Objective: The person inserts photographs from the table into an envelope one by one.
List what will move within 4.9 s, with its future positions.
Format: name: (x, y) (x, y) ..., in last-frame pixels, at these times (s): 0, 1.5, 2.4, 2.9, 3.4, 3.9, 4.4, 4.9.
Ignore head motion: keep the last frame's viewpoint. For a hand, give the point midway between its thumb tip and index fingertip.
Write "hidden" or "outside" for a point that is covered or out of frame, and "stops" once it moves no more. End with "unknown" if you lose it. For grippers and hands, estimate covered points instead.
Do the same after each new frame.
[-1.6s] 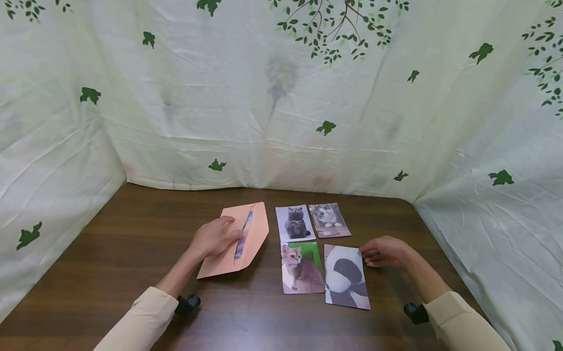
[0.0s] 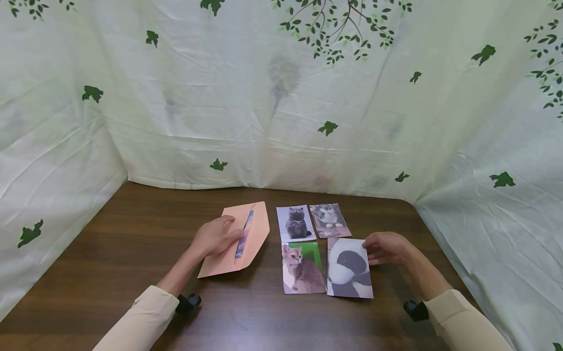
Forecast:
gray and white abstract-shape photo: (349, 267) (343, 247) (319, 231) (304, 230) (290, 230) (275, 230) (266, 230) (262, 231)
right hand: (355, 244) (348, 226) (326, 213) (311, 209) (296, 207) (285, 207) (278, 208) (273, 211)

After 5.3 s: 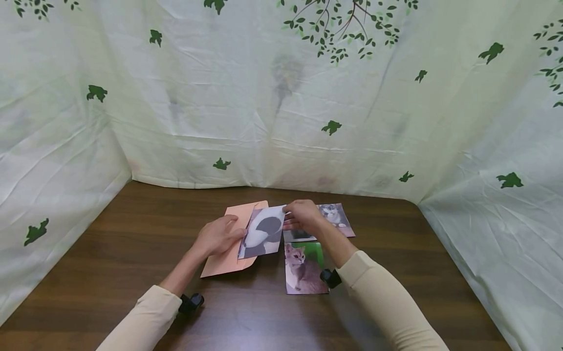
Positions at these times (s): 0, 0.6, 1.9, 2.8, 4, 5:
gray and white abstract-shape photo: (263, 231) (261, 231) (256, 231) (253, 233) (251, 234) (247, 237)
right hand: (274, 210) (272, 210) (264, 209) (259, 213) (253, 216) (246, 219)

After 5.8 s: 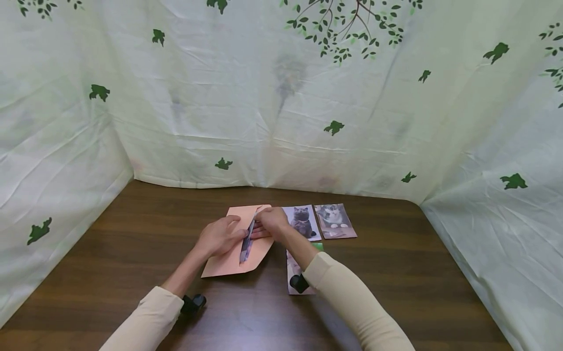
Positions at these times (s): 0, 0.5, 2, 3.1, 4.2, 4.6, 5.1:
right hand: (246, 218) (246, 219) (281, 210) (329, 210) (351, 216) stops

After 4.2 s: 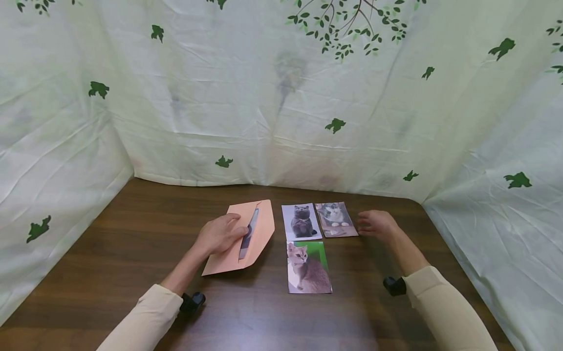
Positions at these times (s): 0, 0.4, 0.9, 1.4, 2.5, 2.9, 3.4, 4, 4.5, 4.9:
right hand: (352, 215) (353, 216) (352, 218) (351, 218) (349, 218) (348, 216) (344, 216) (342, 216) stops

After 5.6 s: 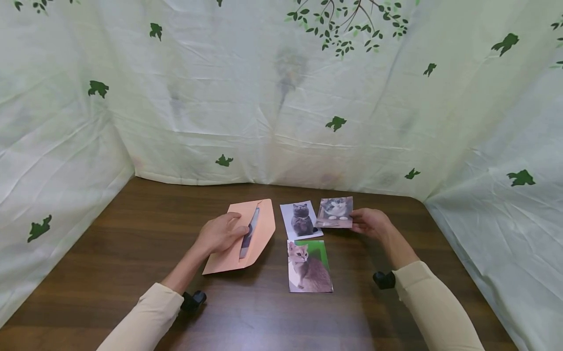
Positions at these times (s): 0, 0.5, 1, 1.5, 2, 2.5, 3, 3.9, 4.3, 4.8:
gray and white kitten photo: (335, 213) (334, 209) (326, 207) (315, 203) (305, 205) (292, 206) (284, 215) (272, 225) (266, 225) (261, 227)
right hand: (342, 213) (342, 210) (333, 208) (322, 203) (313, 205) (301, 207) (293, 212) (281, 219) (276, 218) (268, 220)

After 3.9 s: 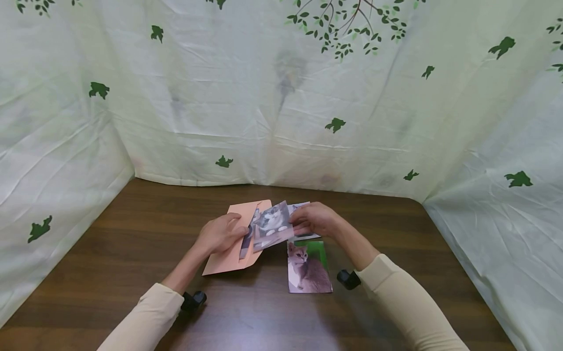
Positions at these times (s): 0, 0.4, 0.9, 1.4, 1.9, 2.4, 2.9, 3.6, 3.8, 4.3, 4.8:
gray and white kitten photo: (272, 226) (266, 226) (261, 228) (258, 229) (257, 229) (255, 230) (253, 231) (252, 231) stops
right hand: (281, 220) (276, 219) (267, 221) (262, 222) (261, 223) (257, 225) (253, 225) (248, 226) (246, 225) stops

